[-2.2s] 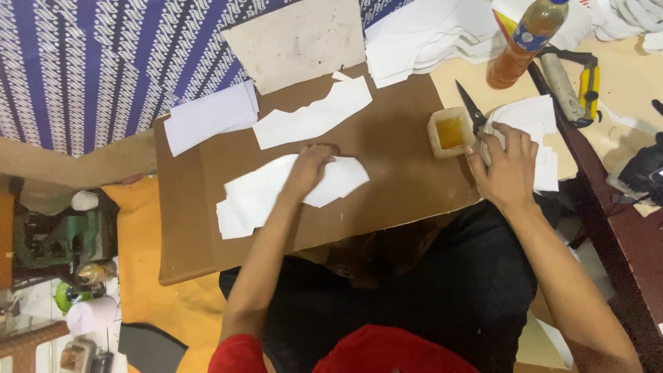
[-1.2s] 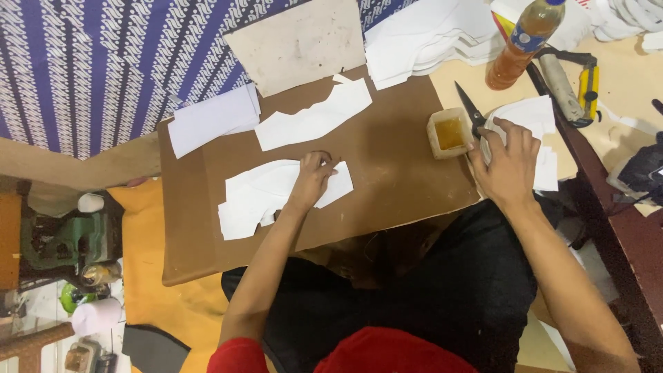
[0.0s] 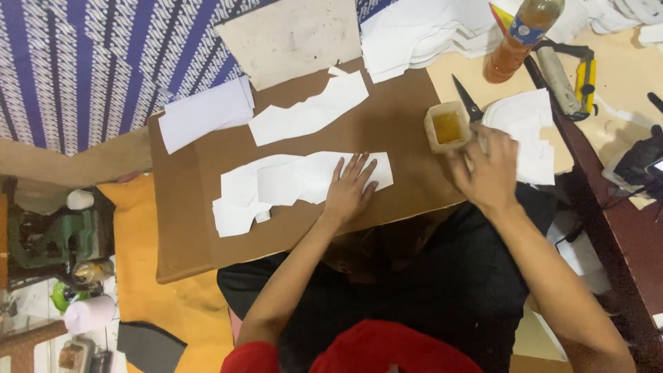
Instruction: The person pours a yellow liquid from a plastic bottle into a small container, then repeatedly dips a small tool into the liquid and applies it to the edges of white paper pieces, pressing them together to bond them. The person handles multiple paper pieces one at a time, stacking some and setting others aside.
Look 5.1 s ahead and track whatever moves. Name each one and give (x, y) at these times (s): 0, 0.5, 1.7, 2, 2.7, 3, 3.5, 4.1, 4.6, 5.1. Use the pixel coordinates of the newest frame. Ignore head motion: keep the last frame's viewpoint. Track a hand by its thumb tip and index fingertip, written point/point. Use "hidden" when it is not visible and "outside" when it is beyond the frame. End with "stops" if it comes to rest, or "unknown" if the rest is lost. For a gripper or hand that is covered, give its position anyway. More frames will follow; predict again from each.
white cut paper piece: (321, 177) (322, 177) (321, 176) (320, 174) (330, 142) (321, 154) (319, 174) stops
left hand: (376, 182)/(376, 161) (378, 184)/(379, 161) (373, 180)/(378, 160) (345, 170)/(347, 150) (330, 144)/(315, 136) (300, 136)/(286, 139) (319, 175)/(281, 179) (330, 177)/(283, 183) stops
right hand: (453, 152)/(464, 150) (405, 170)/(391, 159) (408, 191)/(396, 182) (410, 195)/(398, 185) (456, 143)/(462, 125) (451, 135)/(453, 127) (445, 133)/(451, 137) (456, 149)/(462, 144) (393, 163)/(387, 155) (393, 167)/(384, 159)

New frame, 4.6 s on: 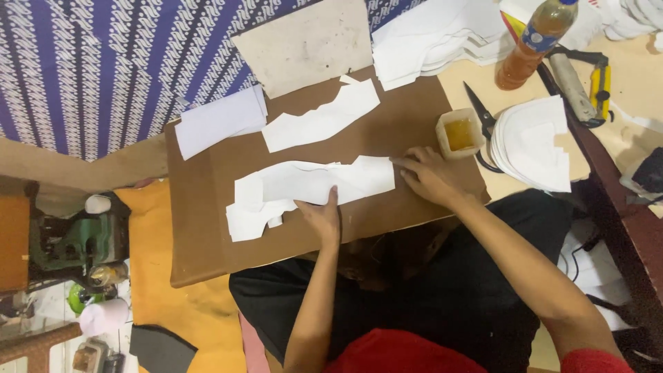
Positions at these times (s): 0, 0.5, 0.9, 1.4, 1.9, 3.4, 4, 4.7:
white cut paper piece: (326, 182) (326, 184) (326, 184) (326, 183) (306, 115) (321, 118) stops
white cut paper piece: hidden hidden hidden hidden (290, 188) (292, 188) (311, 191) (321, 190)
left hand: (336, 188)/(292, 193) (336, 190)/(292, 195) (336, 188)/(291, 193) (320, 188)/(291, 195) (307, 126)/(279, 136) (326, 179)/(316, 163) (344, 179)/(337, 171) (376, 195)/(373, 177)
right hand: (403, 173)/(396, 165) (402, 177)/(393, 169) (403, 195)/(396, 188) (403, 205)/(397, 193) (406, 190)/(412, 168) (439, 144)/(453, 141) (462, 158)/(471, 156) (465, 158)/(477, 161)

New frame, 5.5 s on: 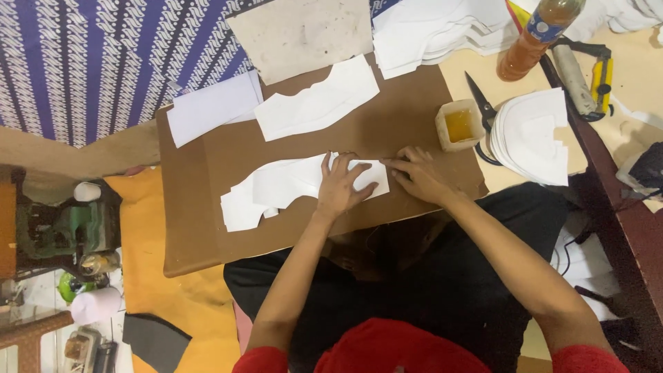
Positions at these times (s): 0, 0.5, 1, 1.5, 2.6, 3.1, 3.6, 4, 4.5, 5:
white cut paper piece: (316, 176) (316, 177) (317, 178) (319, 179) (340, 169) (333, 170) stops
left hand: (374, 187)/(370, 167) (373, 186)/(370, 167) (374, 186)/(370, 167) (353, 173)/(357, 163) (312, 173)/(304, 175) (313, 176)/(273, 174) (395, 172)/(394, 152) (396, 173)/(396, 151) (392, 176)/(392, 150) (391, 175)/(391, 151)
right hand: (395, 172)/(385, 165) (397, 177)/(385, 170) (401, 194)/(387, 187) (404, 204)/(393, 197) (448, 138)/(461, 128) (462, 144)/(469, 144) (463, 152)/(478, 144) (421, 170)/(420, 160) (416, 164)/(402, 151) (417, 171)/(403, 162)

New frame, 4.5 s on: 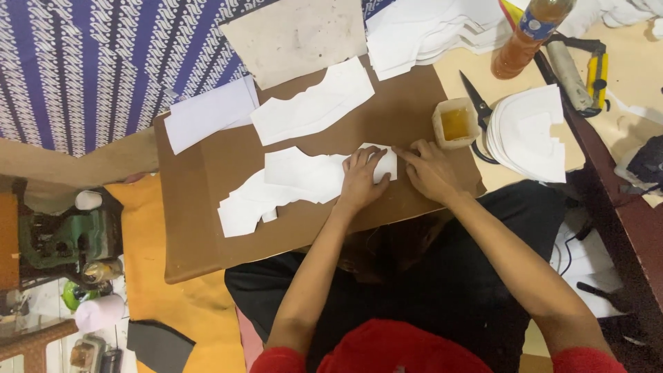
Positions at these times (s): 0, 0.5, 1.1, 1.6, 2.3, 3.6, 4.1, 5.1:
white cut paper piece: (328, 175) (328, 176) (328, 175) (330, 172) (333, 169) (310, 104) (312, 110) (312, 110)
left hand: (387, 177)/(386, 152) (386, 177)/(385, 153) (379, 174)/(384, 154) (326, 195)/(320, 195) (323, 167)/(309, 185) (298, 108)/(293, 117) (313, 178)/(299, 156) (316, 178)/(299, 164)
right hand: (410, 165)/(396, 153) (411, 172)/(398, 163) (415, 190)/(401, 182) (418, 184)/(420, 161) (422, 187)/(428, 161) (416, 185)/(425, 157) (448, 153)/(464, 127) (456, 149)/(466, 146)

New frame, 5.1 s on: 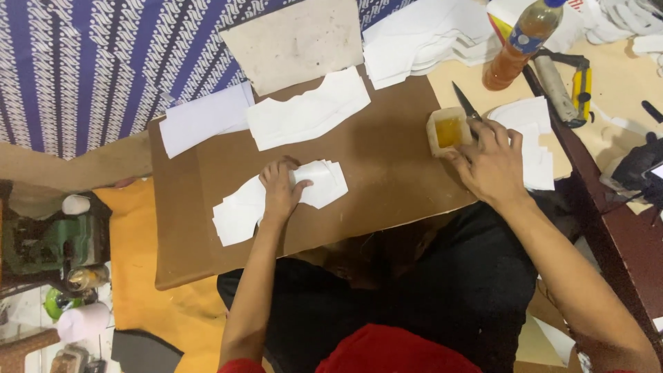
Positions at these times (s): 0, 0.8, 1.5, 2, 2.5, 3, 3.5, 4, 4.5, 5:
white cut paper piece: (282, 191) (311, 188) (310, 192) (295, 197) (322, 194) (322, 192) (322, 192) (323, 192) (322, 191) (330, 160)
stack of white paper cutouts: (260, 204) (278, 203) (276, 200) (258, 194) stops
left hand: (312, 182)/(296, 167) (343, 171)/(340, 168) (354, 175)/(351, 172) (325, 164)/(323, 166) (374, 183)/(368, 166) (380, 198)/(378, 183) (381, 198)/(378, 183) (380, 199)/(378, 184) (353, 188)/(354, 166) (337, 157)/(318, 136)
right hand: (450, 154)/(459, 151) (457, 155)/(468, 143) (459, 154)/(470, 141) (457, 160)/(467, 152) (453, 161)/(468, 163) (399, 176)/(389, 172) (400, 179)/(390, 176) (405, 196)/(393, 191) (414, 204)/(395, 199) (437, 186)/(443, 161)

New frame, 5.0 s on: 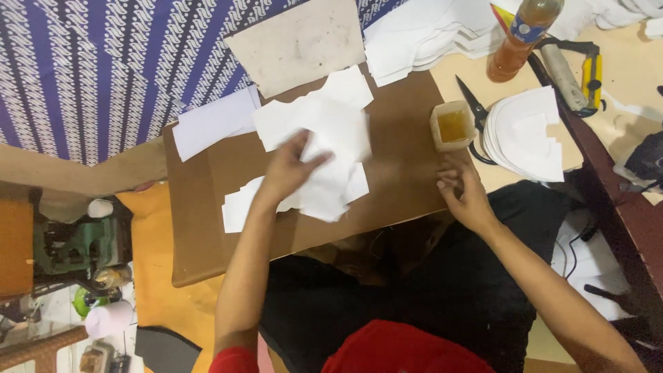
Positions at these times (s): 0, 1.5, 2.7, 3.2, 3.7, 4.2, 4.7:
white cut paper piece: (331, 159) (331, 185) (332, 186) (332, 187) (330, 184) (326, 186) (324, 186)
left hand: (336, 156)/(318, 136) (297, 191)/(274, 207) (390, 188)/(386, 167) (389, 188)/(386, 167) (352, 188)/(358, 176) (291, 202)/(283, 207) (300, 188)/(296, 196)
right hand: (439, 182)/(445, 156) (459, 124)/(457, 122) (414, 173)/(398, 165) (417, 191)/(400, 182) (415, 200)/(403, 191) (371, 175)/(366, 138) (370, 174)/(362, 143)

